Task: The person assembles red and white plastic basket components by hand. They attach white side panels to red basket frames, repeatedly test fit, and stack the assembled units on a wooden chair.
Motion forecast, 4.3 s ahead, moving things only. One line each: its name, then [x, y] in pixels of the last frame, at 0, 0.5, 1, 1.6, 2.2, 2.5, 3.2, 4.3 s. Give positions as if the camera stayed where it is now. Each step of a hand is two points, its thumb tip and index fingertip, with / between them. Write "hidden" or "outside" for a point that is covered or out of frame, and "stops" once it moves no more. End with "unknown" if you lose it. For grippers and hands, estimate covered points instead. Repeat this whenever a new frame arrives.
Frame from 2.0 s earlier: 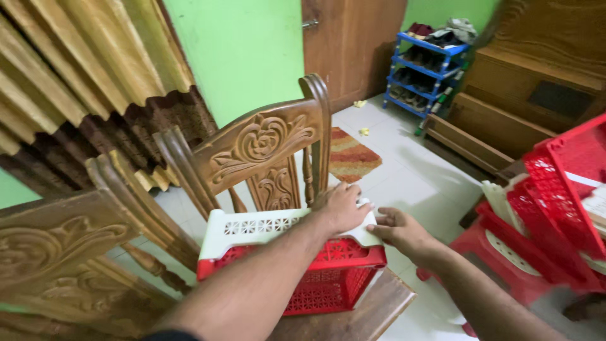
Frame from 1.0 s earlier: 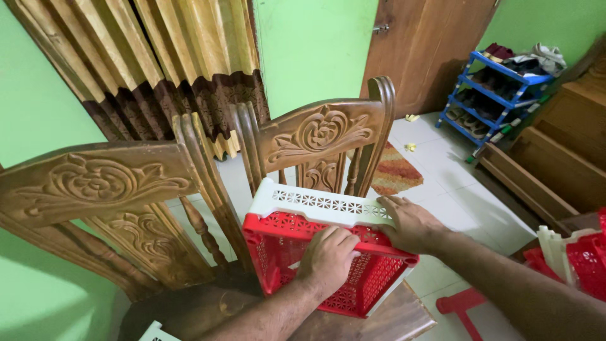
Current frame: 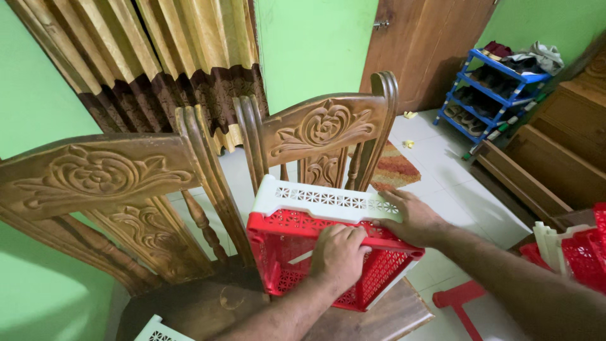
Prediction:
red plastic basket: [329, 258] [330, 255] [338, 256] [335, 260] [334, 259] [333, 259] [344, 278] [363, 255]
white perforated side panel: [331, 202] [328, 197] [338, 200] [333, 202] [336, 195] [335, 194] [359, 219] [365, 189]
left hand: [368, 250]/[362, 239] [362, 239]/[363, 231] [347, 241]/[354, 236] [338, 238]/[345, 230] [340, 243]/[346, 236] [337, 243]/[341, 223] [297, 257]/[279, 242] [301, 209]/[289, 215]
right hand: [376, 223]/[382, 189] [371, 214]/[383, 186] [335, 207]/[352, 187] [332, 200]/[343, 185] [340, 194]/[354, 188] [338, 195]/[352, 190] [303, 231]/[317, 194] [329, 204]/[354, 163]

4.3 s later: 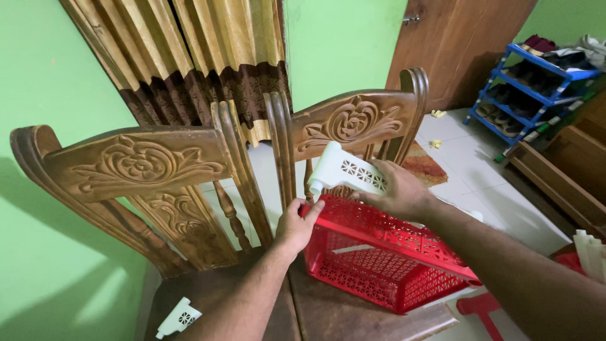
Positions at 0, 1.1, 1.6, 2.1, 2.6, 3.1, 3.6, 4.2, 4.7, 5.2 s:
red plastic basket: [383, 251] [374, 256] [380, 255] [387, 255] [379, 250] [378, 250] [381, 248] [386, 255] [388, 245] [386, 238]
white perforated side panel: [388, 185] [380, 196] [384, 186] [391, 176] [376, 179] [371, 182] [382, 171] [370, 176] [380, 175] [372, 179]
left hand: [322, 203]/[310, 209] [404, 205]/[395, 197] [415, 211]/[408, 204] [453, 245]/[425, 213] [469, 281]/[412, 232] [455, 282]/[410, 229] [453, 278]/[410, 233] [473, 273]/[416, 215] [474, 270]/[418, 216] [476, 266]/[428, 201]
right hand: [352, 199]/[377, 158] [457, 234]/[442, 222] [455, 229]/[435, 220] [463, 216]/[432, 215] [451, 200]/[440, 213] [434, 201]/[424, 208] [448, 194]/[436, 203] [434, 193]/[419, 198] [441, 181]/[425, 197] [444, 183]/[443, 207]

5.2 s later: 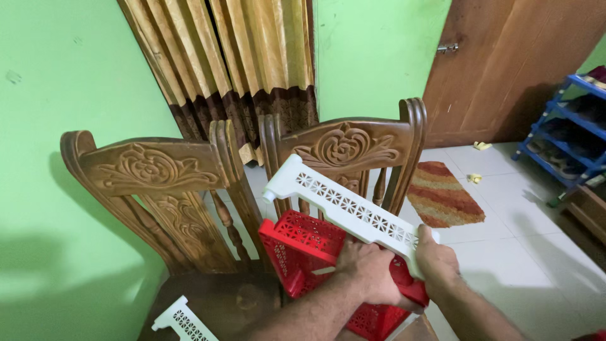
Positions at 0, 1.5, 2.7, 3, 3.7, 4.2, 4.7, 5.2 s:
white perforated side panel: [354, 209] [380, 198] [367, 211] [364, 214] [385, 188] [362, 207] [368, 214] [367, 213]
left hand: [422, 319]/[396, 240] [413, 322]/[385, 249] [418, 316]/[393, 239] [419, 316]/[388, 249] [420, 318]/[388, 254] [417, 317]/[387, 244] [421, 324]/[395, 245] [421, 322]/[394, 244]
right hand: [423, 225]/[425, 251] [425, 235]/[426, 242] [432, 231]/[412, 246] [430, 221]/[439, 226] [427, 211]/[428, 235] [419, 222]/[427, 242] [434, 229]/[416, 252] [432, 233]/[418, 253]

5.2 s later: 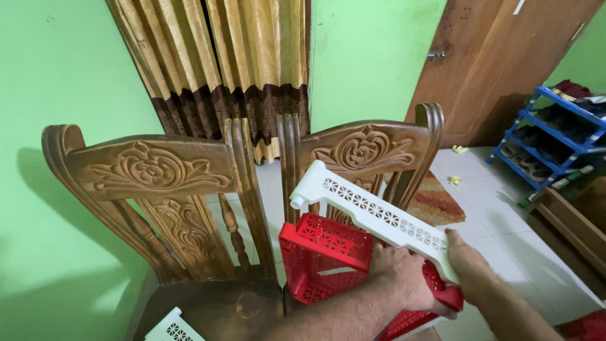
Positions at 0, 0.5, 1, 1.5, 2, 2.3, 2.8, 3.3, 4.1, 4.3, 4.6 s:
red plastic basket: [365, 275] [359, 274] [356, 278] [358, 276] [359, 274] [359, 275] [356, 274] [353, 275] [348, 278] [344, 279] [343, 279]
white perforated side panel: [383, 215] [380, 207] [375, 211] [371, 214] [403, 181] [371, 209] [404, 176] [397, 189] [356, 217] [366, 196] [380, 195]
left hand: [457, 324]/[416, 246] [453, 312]/[412, 236] [455, 314]/[409, 236] [457, 314]/[413, 241] [453, 315]/[406, 250] [453, 314]/[411, 244] [453, 313]/[406, 241] [449, 308]/[403, 241] [448, 310]/[400, 246] [442, 298]/[404, 232] [378, 254]/[353, 234]
right hand: [450, 234]/[435, 254] [450, 224]/[444, 246] [442, 225]/[425, 240] [430, 218]/[429, 228] [434, 201]/[422, 219] [414, 208]/[421, 229] [437, 205]/[434, 220] [441, 215]/[418, 229] [421, 204]/[409, 222] [436, 198]/[418, 210] [458, 197]/[437, 208]

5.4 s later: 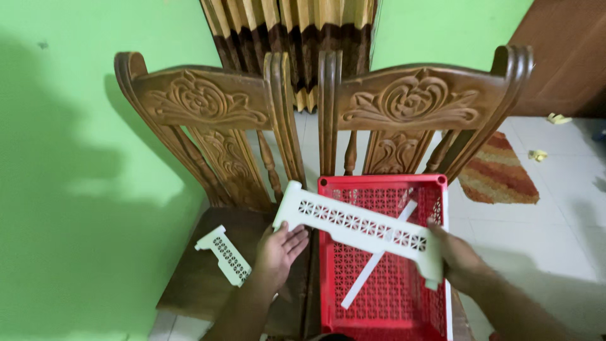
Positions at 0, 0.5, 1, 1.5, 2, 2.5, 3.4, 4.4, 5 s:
red plastic basket: [383, 258] [383, 258] [383, 258] [383, 258] [383, 258] [383, 258] [376, 282] [382, 286] [391, 288]
white perforated side panel: [362, 227] [351, 268] [309, 272] [262, 277] [241, 265] [237, 273] [221, 279] [361, 285] [343, 245]
white perforated side panel: [229, 259] [229, 259] [229, 259] [229, 259] [228, 260] [227, 268] [220, 278] [363, 285] [343, 249]
left hand: [284, 223]/[291, 221] [281, 261]/[292, 266] [238, 272]/[241, 272] [209, 260]/[210, 262] [199, 243]/[195, 241] [208, 251]/[203, 254] [257, 269]/[252, 280] [385, 294]/[354, 290] [354, 303]/[337, 289]
right hand: [432, 222]/[419, 243] [406, 264]/[402, 279] [350, 273]/[349, 264] [289, 278]/[293, 293] [268, 285]/[274, 297] [273, 286]/[282, 292] [392, 333]/[398, 336] outside outside

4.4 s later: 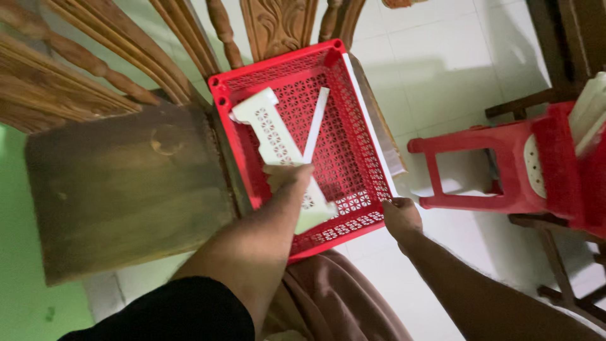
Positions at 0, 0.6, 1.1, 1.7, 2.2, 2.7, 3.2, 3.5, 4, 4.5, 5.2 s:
red plastic basket: [305, 152] [314, 151] [296, 172] [259, 154] [299, 102] stops
white perforated side panel: [282, 159] [248, 118] stops
white perforated side panel: [284, 160] [249, 123] stops
stack of red baskets with white panels: [578, 156] [578, 156] [578, 156] [578, 156] [578, 156] [578, 156] [578, 156] [578, 156] [578, 156] [573, 165] [562, 157]
left hand: [308, 164]/[273, 172] [278, 186]/[254, 178] [218, 185]/[214, 179] [172, 176]/[166, 163] [150, 202]/[161, 202] [309, 196]/[314, 196] [551, 276]/[527, 268] outside outside outside outside
right hand: [382, 203]/[388, 204] [385, 185]/[393, 173] [346, 232]/[347, 237] [267, 216]/[259, 218] [269, 232]/[265, 231] [445, 292]/[417, 267] outside/[597, 330] outside outside outside outside

